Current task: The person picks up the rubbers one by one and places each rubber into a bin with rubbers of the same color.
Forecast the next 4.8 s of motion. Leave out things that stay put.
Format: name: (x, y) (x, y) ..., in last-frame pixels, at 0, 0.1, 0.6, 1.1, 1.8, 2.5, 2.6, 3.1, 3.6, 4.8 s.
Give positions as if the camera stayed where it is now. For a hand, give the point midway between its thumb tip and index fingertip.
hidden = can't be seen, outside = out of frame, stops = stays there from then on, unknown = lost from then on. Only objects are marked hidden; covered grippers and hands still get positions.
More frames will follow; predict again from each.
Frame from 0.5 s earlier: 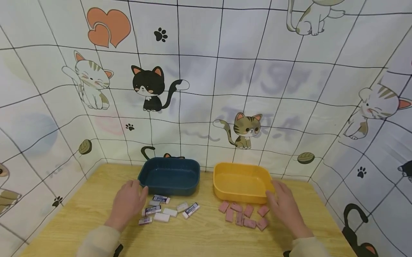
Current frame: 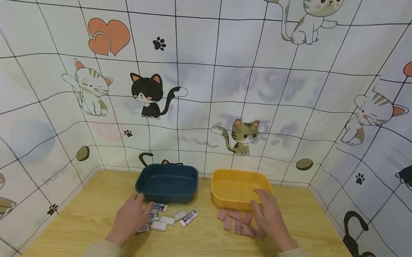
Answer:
white eraser with blue sleeve: (153, 217) (153, 217) hidden hidden hidden (154, 212) (154, 212) (150, 212) (150, 197) hidden
left hand: (149, 202) (150, 203) (154, 208) (155, 211) (154, 212) (154, 213) (154, 213) (151, 212) (151, 195) (160, 185)
right hand: (256, 195) (253, 196) (238, 200) (224, 207) (204, 216) (197, 218) (196, 218) (193, 218) (190, 216) (188, 217)

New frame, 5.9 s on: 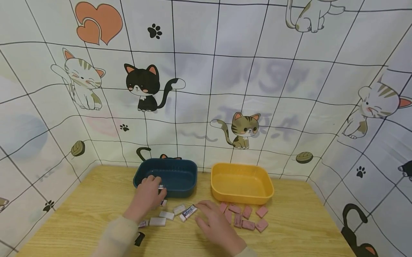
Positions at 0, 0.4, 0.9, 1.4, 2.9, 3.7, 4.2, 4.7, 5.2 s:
pink eraser: (223, 208) (222, 208) (221, 209) (221, 210) (220, 217) (222, 188) (222, 187) (223, 189) hidden
left hand: (165, 186) (174, 191) (187, 199) (196, 204) (209, 209) (209, 208) (210, 207) (209, 208) (205, 208)
right hand: (198, 211) (209, 206) (219, 204) (221, 211) (222, 220) (225, 191) (226, 187) stops

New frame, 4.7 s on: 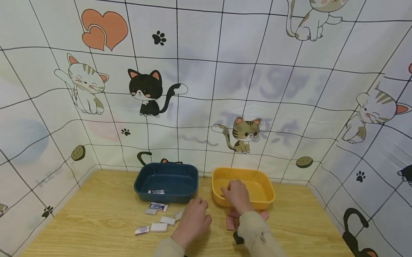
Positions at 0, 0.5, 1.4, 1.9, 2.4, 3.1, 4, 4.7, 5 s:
white eraser with blue sleeve: (158, 207) (158, 207) (158, 207) (158, 207) (158, 207) (166, 207) (165, 208) (166, 204) (167, 200)
left hand: (210, 213) (207, 213) (191, 211) (175, 212) (166, 212) (164, 209) (162, 209) (163, 206) (164, 204)
right hand: (227, 191) (228, 190) (219, 201) (211, 207) (206, 212) (196, 222) (195, 224) (196, 221) (196, 221)

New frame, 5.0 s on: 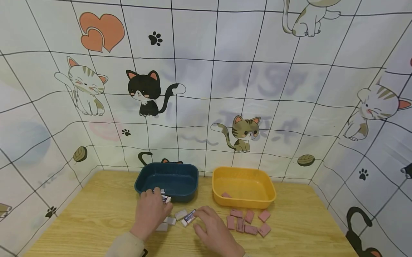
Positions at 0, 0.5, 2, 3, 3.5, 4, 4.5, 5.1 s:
white eraser with blue sleeve: (165, 199) (170, 192) (179, 192) stops
left hand: (164, 203) (170, 196) (176, 186) (177, 197) (182, 203) (189, 209) (196, 214) (207, 222)
right hand: (196, 220) (197, 216) (200, 212) (217, 208) (226, 208) (231, 214) (231, 222) (230, 227)

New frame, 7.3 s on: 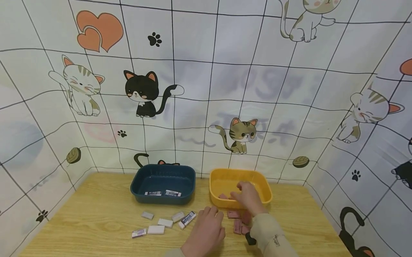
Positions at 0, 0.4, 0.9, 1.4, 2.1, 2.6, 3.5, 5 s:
white eraser with blue sleeve: (187, 219) (187, 219) (187, 219) (187, 219) (187, 219) (195, 216) (189, 200) (189, 189)
left hand: (224, 225) (220, 225) (211, 223) (200, 221) (192, 222) (189, 223) (183, 204) (187, 185)
right hand: (237, 191) (237, 190) (231, 193) (223, 203) (213, 215) (210, 219) (209, 218) (209, 215)

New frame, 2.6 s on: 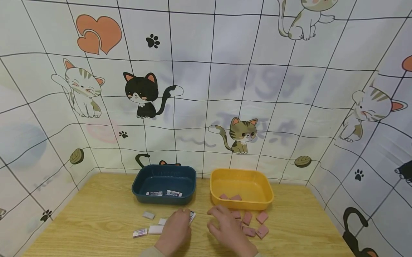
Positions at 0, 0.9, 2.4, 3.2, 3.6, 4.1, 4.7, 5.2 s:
white eraser with blue sleeve: (192, 216) (186, 200) (189, 189) stops
left hand: (190, 223) (184, 204) (188, 185) (194, 188) (195, 193) (196, 200) (203, 210) (210, 217)
right hand: (210, 219) (209, 218) (209, 215) (216, 215) (223, 214) (230, 213) (232, 213) (235, 218)

